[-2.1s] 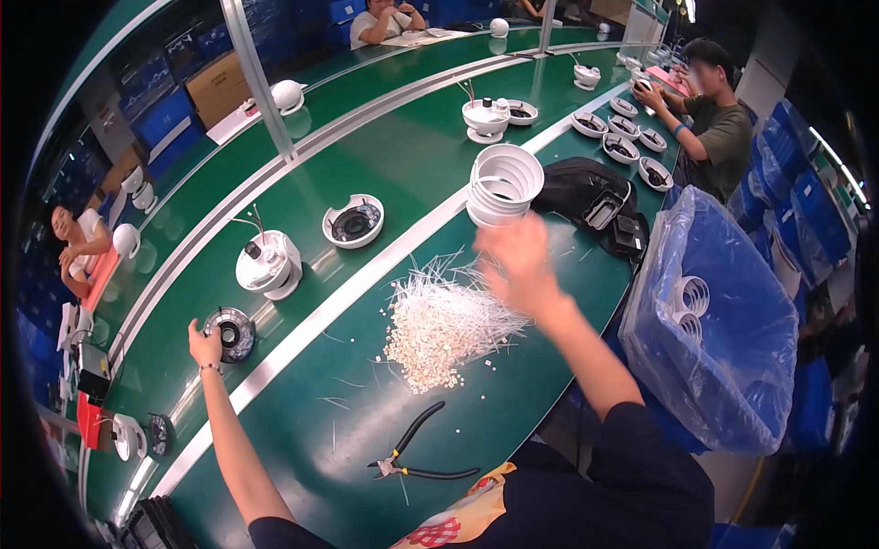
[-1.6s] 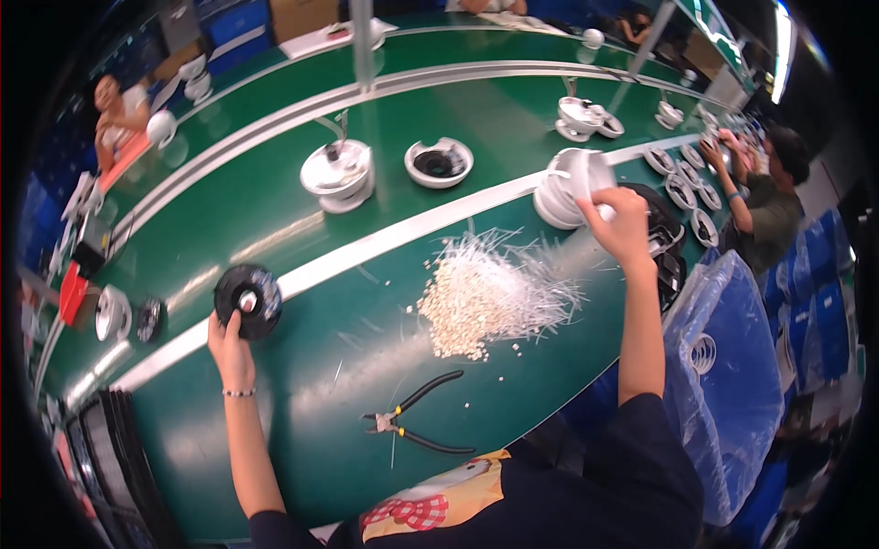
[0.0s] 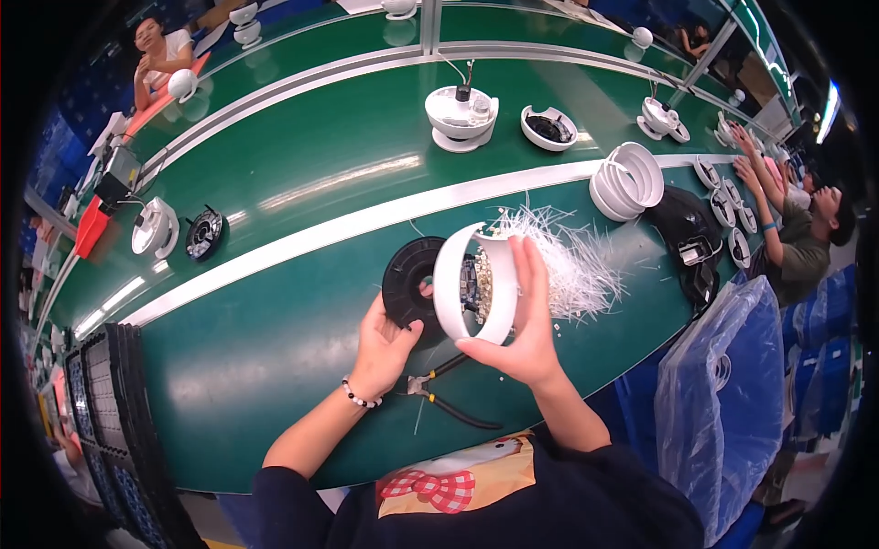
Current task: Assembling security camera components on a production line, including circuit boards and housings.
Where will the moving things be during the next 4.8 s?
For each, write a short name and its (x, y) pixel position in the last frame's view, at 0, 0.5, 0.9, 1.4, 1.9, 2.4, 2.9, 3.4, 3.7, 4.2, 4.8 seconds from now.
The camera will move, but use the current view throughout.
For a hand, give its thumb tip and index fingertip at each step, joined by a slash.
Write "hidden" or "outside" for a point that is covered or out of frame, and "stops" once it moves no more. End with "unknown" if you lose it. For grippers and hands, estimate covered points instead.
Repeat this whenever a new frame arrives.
black disc with circuit board: (422, 290) (412, 336) (409, 344) (415, 329) (413, 333) (480, 294) (454, 147) stops
white housing ring: (477, 285) (431, 324) (420, 343) (426, 326) (410, 334) (478, 290) (451, 152) (453, 144) stops
black disc with circuit board: (205, 233) (205, 233) (205, 233) (205, 233) (205, 233) (205, 233) (205, 233) (320, 178) (327, 187) (344, 196) (465, 250)
white housing ring: hidden hidden hidden hidden hidden hidden (652, 181) (644, 178) (603, 220) (448, 372) (468, 256)
left hand: (425, 322)/(414, 279) (376, 289)/(422, 290) (380, 293)/(426, 297) (376, 286)/(426, 286) (344, 282)/(424, 286) (402, 278)/(429, 258) (391, 146)/(394, 147) (306, 181)/(292, 161) (303, 192)/(282, 174) (324, 208)/(306, 193) (439, 287)/(411, 232)
right hand: (460, 342)/(527, 240) (427, 389)/(457, 268) (429, 402)/(442, 282) (438, 384)/(448, 266) (432, 390)/(416, 276) (425, 358)/(484, 262) (621, 222)/(631, 204) (636, 190)/(640, 190) (592, 281)/(600, 284) (455, 425)/(428, 344) (436, 302)/(513, 219)

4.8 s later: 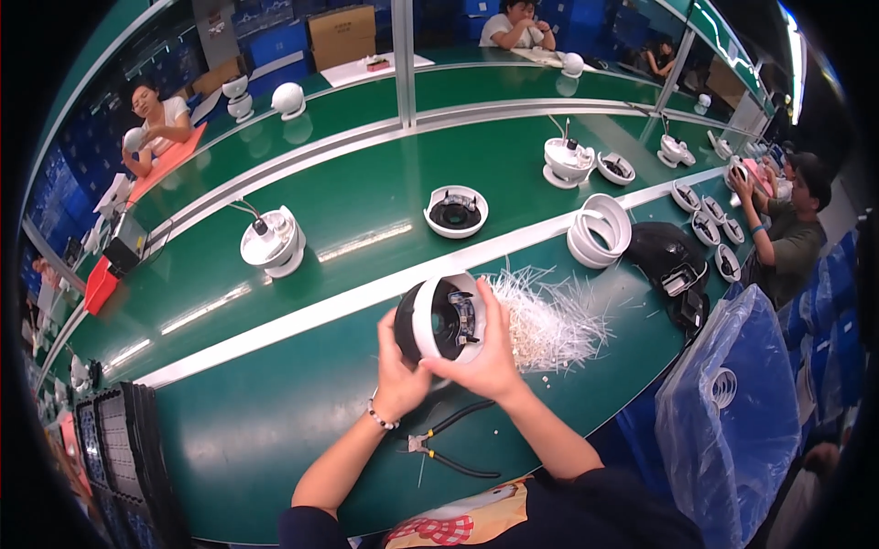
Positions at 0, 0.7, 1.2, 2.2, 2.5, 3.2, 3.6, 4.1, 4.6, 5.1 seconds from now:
black disc with circuit board: (437, 320) (420, 346) (415, 342) (410, 342) (408, 340) (274, 269) (327, 238) stops
white housing ring: (450, 320) (422, 350) (415, 344) (409, 344) (408, 342) (276, 270) (325, 240) stops
white camera body with wires: (273, 242) (273, 242) (273, 242) (273, 242) (273, 242) (273, 242) (273, 242) (421, 185) (427, 287) (417, 275)
black and yellow cutting pliers: (441, 442) (441, 442) (441, 442) (441, 442) (441, 442) (441, 442) (445, 415) (557, 341) (489, 275) (501, 286)
left hand: (430, 348)/(402, 302) (382, 318)/(425, 306) (361, 319)/(423, 304) (388, 353)/(418, 320) (384, 353)/(412, 315) (248, 274)/(257, 269) (387, 228)/(375, 217) (407, 221)/(409, 206) (394, 333)/(385, 281) (395, 316)/(369, 249)
right hand: (428, 362)/(490, 282) (418, 396)/(460, 303) (410, 395)/(456, 298) (394, 391)/(457, 305) (393, 393)/(462, 304) (477, 489)/(449, 430) (481, 441)/(454, 408) (544, 390)/(558, 345) (515, 304)/(515, 256) (520, 310)/(523, 276)

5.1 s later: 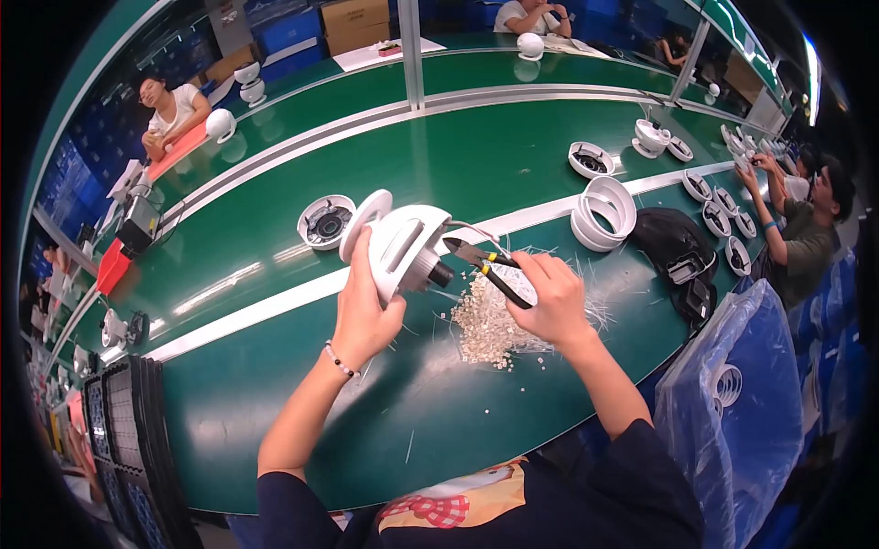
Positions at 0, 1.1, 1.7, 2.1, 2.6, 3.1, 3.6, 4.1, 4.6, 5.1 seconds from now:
white camera body with wires: (398, 250) (324, 231) stops
black and yellow cutting pliers: (492, 265) (457, 418) (513, 421) (507, 418) (498, 433) (509, 426) (487, 440) (480, 447) (464, 461) (436, 475)
left hand: (390, 294)/(365, 229) (379, 417)/(354, 377) (452, 310)/(433, 271) (423, 495)/(411, 473) (407, 488)/(373, 478) (413, 488)/(377, 479) (424, 457)/(420, 447) (408, 461)/(414, 454) unknown
right hand: (516, 292)/(519, 257) (473, 446)/(476, 407) (489, 431)/(512, 393) (486, 433)/(501, 390) (481, 452)/(479, 410) (484, 439)/(494, 393) (479, 430)/(499, 394) (476, 435)/(495, 401) (468, 446)/(477, 418) (459, 473)/(454, 444)

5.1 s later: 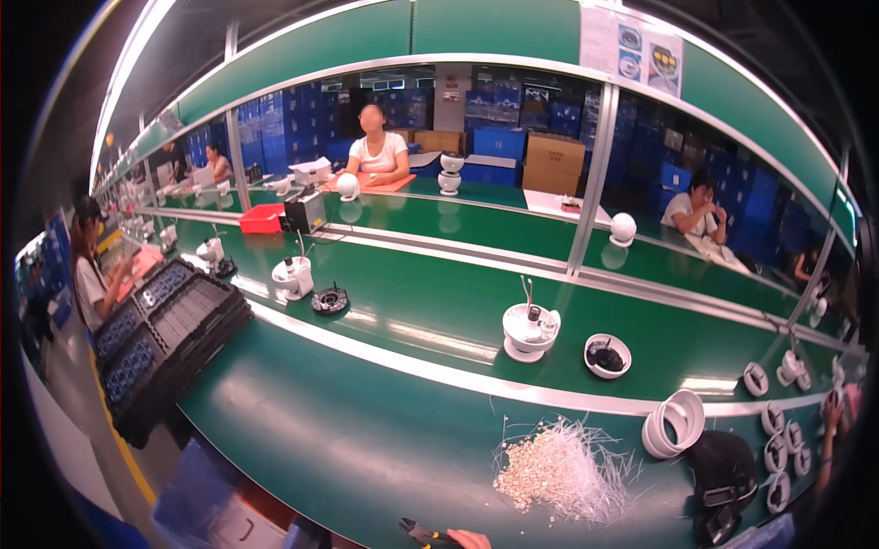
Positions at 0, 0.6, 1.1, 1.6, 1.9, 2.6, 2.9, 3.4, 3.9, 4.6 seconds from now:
black and yellow cutting pliers: (431, 538) (416, 528) (411, 528) (431, 516) (427, 504) (481, 507) (505, 507) (544, 505) (425, 519) (413, 523)
black disc with circuit board: (330, 301) (330, 301) (330, 301) (330, 301) (330, 301) (330, 301) (330, 301) (330, 301) (330, 301) (450, 332)
right hand: outside/(453, 536) (418, 543)/(428, 523) (415, 544)/(427, 524) (442, 533)/(446, 509) (436, 524)/(446, 498) (481, 540)/(491, 526) (507, 540)/(502, 547) (501, 530)/(499, 510) (437, 533)/(433, 507) (426, 540)/(428, 506)

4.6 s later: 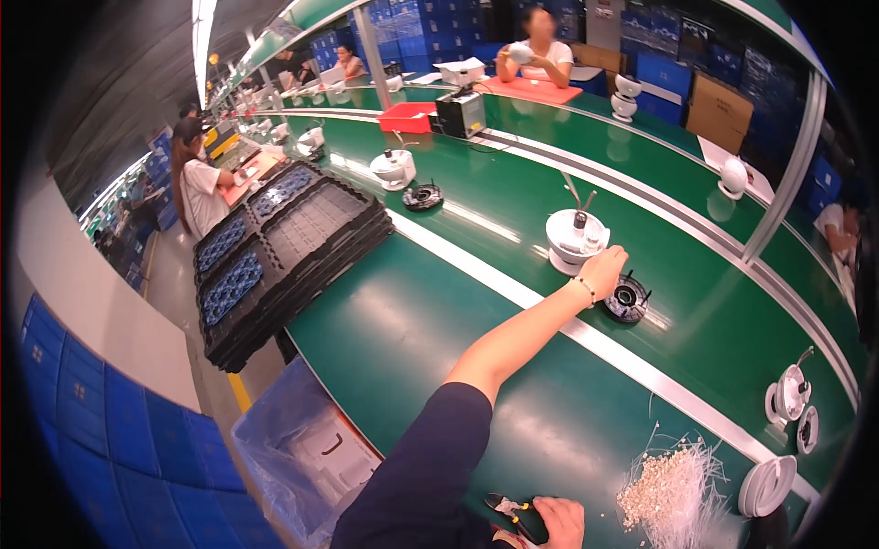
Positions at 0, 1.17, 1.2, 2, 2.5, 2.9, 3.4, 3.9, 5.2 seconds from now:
black disc with circuit board: (625, 298) (579, 366) (577, 365) (581, 355) (613, 398) (589, 413) (595, 411) (589, 396) (639, 402)
white housing ring: (772, 483) (775, 489) (775, 487) (574, 466) (633, 405) (602, 413) (609, 410) (587, 396) (651, 403)
left hand: (614, 270)/(622, 260) (569, 349)/(574, 341) (569, 350)/(574, 342) (566, 351)/(564, 335) (589, 415)/(597, 374) (573, 366)/(606, 389) (570, 368)/(606, 385) (569, 352)/(618, 381) (590, 356)/(628, 357)
right hand: (524, 535)/(544, 502) (757, 481)/(758, 480) (759, 479)/(760, 479) (518, 501)/(548, 444) (586, 424)/(659, 394) (544, 447)/(627, 390) (555, 442)/(636, 386) (557, 433)/(629, 385) (588, 414)/(671, 379)

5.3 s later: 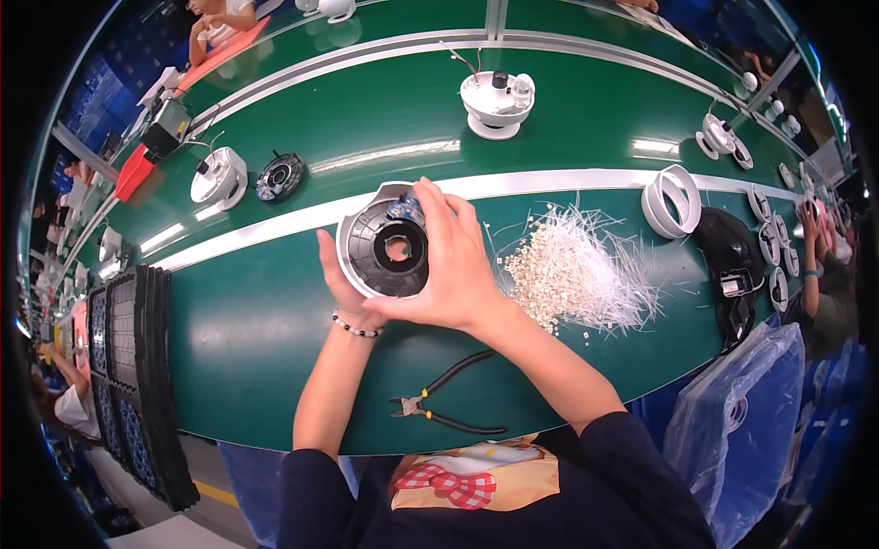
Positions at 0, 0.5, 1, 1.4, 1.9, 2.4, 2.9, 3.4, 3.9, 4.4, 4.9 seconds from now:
black and yellow cutting pliers: (434, 404) (434, 404) (434, 404) (434, 404) (434, 404) (419, 414) (570, 212) (492, 188) (556, 323) (420, 421) (451, 384)
black disc with circuit board: (391, 247) (448, 248) (522, 199) (436, 120) (530, 101) stops
white housing ring: (390, 242) (446, 243) (523, 194) (437, 122) (530, 102) stops
white camera body with wires: (497, 103) (497, 103) (497, 103) (497, 103) (573, 96) (610, 103) (406, 205) (408, 230) (263, 185) (238, 161) (246, 150)
white camera body with wires: (218, 178) (218, 178) (218, 178) (218, 178) (218, 178) (218, 178) (218, 178) (218, 178) (218, 178) (218, 178) (349, 126)
left hand: (312, 231)/(380, 199) (362, 216)/(423, 200) (413, 176)/(452, 168) (384, 115)/(391, 115) (564, 105)/(570, 123) (538, 139)/(542, 123) (360, 248)/(372, 196) (374, 263)/(383, 209) (271, 230)/(226, 189) (234, 163)/(244, 157) (356, 133)/(365, 131)
right hand: (379, 294)/(427, 184) (421, 305)/(451, 191) (451, 276)/(520, 187) (537, 347)/(544, 286) (470, 433)/(433, 376) (442, 408)/(434, 385) (589, 263)/(604, 197) (531, 216)/(527, 160) (562, 343)/(570, 299) (448, 431)/(433, 400) (469, 397)/(471, 360)

